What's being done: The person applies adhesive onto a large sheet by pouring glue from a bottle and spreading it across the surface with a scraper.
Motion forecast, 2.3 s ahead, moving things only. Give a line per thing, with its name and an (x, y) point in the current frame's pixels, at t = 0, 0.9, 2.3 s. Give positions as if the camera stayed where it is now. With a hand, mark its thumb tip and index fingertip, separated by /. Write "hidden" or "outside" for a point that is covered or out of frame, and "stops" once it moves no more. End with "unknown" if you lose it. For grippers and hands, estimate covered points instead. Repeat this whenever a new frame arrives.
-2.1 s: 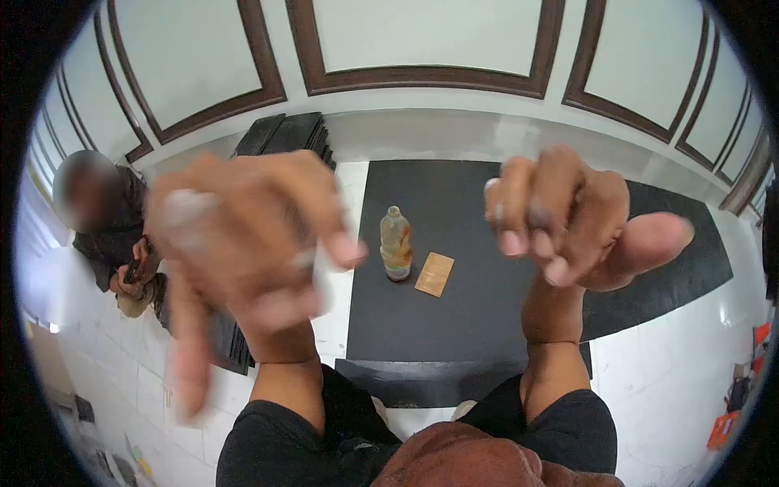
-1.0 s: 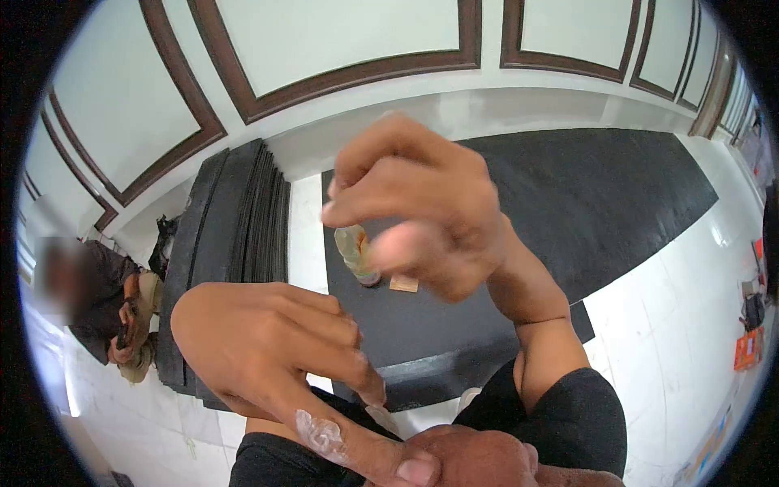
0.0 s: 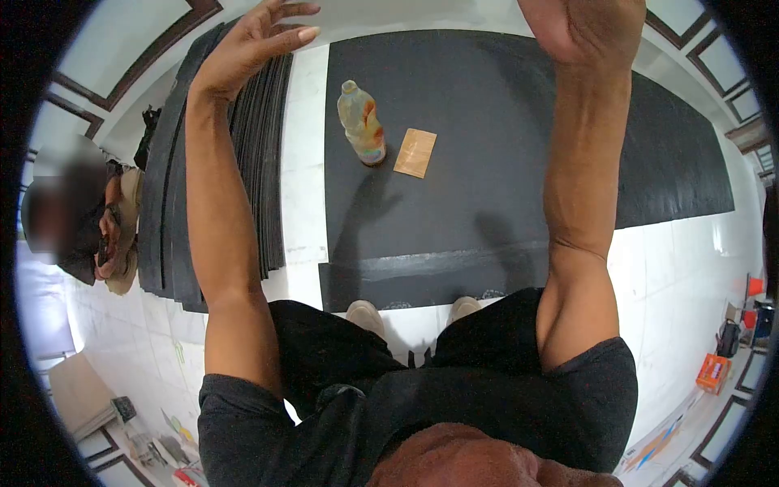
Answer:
left hand: (314, 29)/outside outside (334, 158)/(316, 124)

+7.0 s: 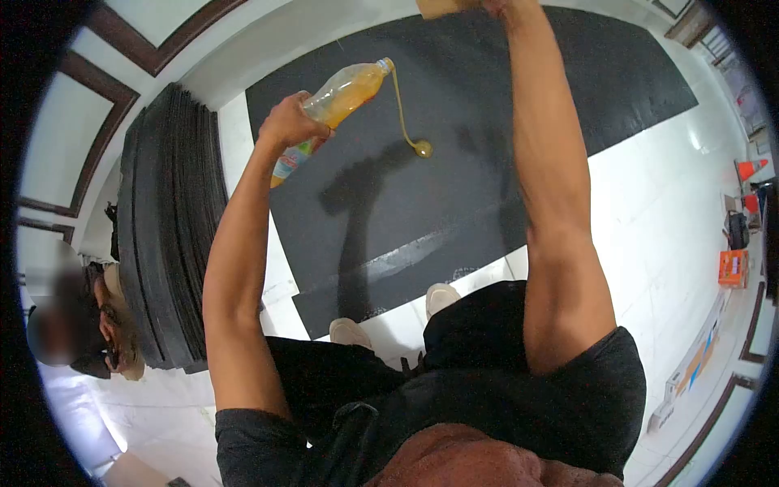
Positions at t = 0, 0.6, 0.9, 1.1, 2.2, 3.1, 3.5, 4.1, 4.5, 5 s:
clear plastic bottle of yellow glue: hidden (290, 100) (283, 93) (257, 101) (214, 206) stops
flat rectangular wood-grain scraper: hidden (390, 30) (390, 44) (415, 49) (451, 104) (416, 91) (402, 93) (466, 162) (458, 94) (452, 154)

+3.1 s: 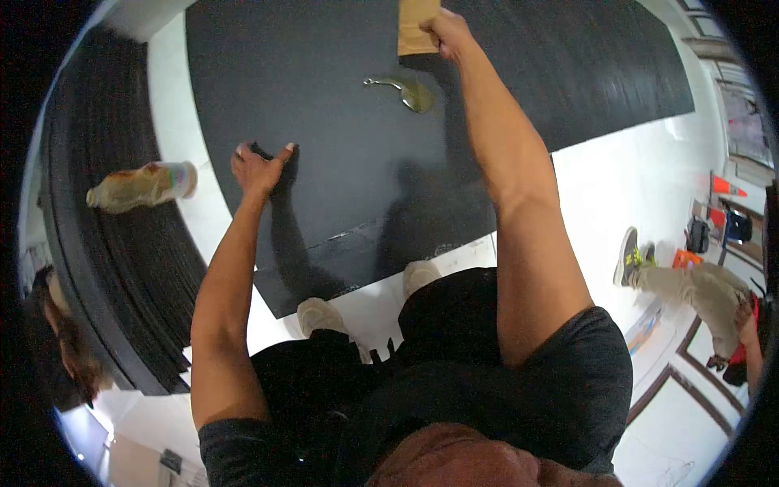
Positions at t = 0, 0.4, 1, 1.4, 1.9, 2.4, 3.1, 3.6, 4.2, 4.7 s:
flat rectangular wood-grain scraper: (419, 26) (398, 24) (463, 124) (461, 33) (449, 112) (433, 39) outside outside outside outside
left hand: (288, 149)/(240, 144) (301, 81)/(261, 67) (311, 78)/(268, 61) (311, 71)/(267, 58) unknown
right hand: (422, 21)/(421, 13) (412, 37)/(403, 28) (466, 138)/(465, 129) (464, 34)/(465, 35) (465, 126)/(461, 115) (441, 33)/(440, 37) outside outside outside outside

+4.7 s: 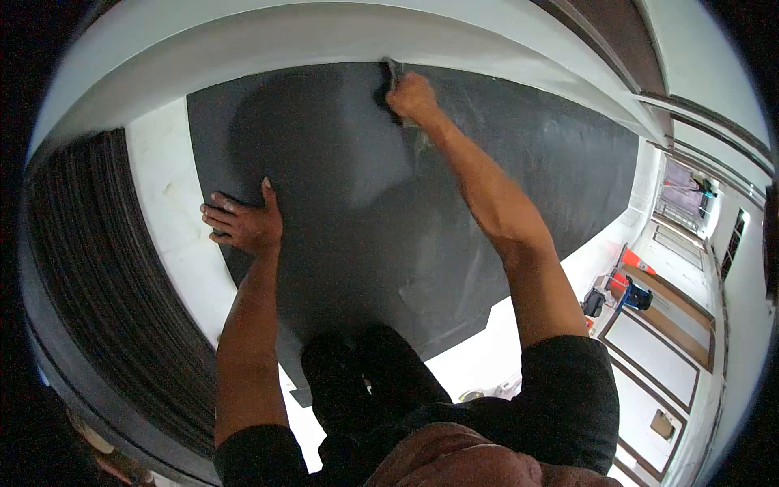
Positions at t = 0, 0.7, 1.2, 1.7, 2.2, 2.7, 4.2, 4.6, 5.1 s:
flat rectangular wood-grain scraper: (394, 80) (434, 81) (400, 96) (427, 84) (316, 77) (373, 81) (255, 102) (249, 91) (324, 151)
right hand: (391, 90)/(405, 88) (449, 93)/(433, 73) (417, 115)/(398, 89) (428, 101)/(434, 92) (318, 106)/(329, 93) (380, 101)/(360, 77) (272, 112)/(261, 96) (264, 97)/(247, 90) (346, 161)/(328, 145)

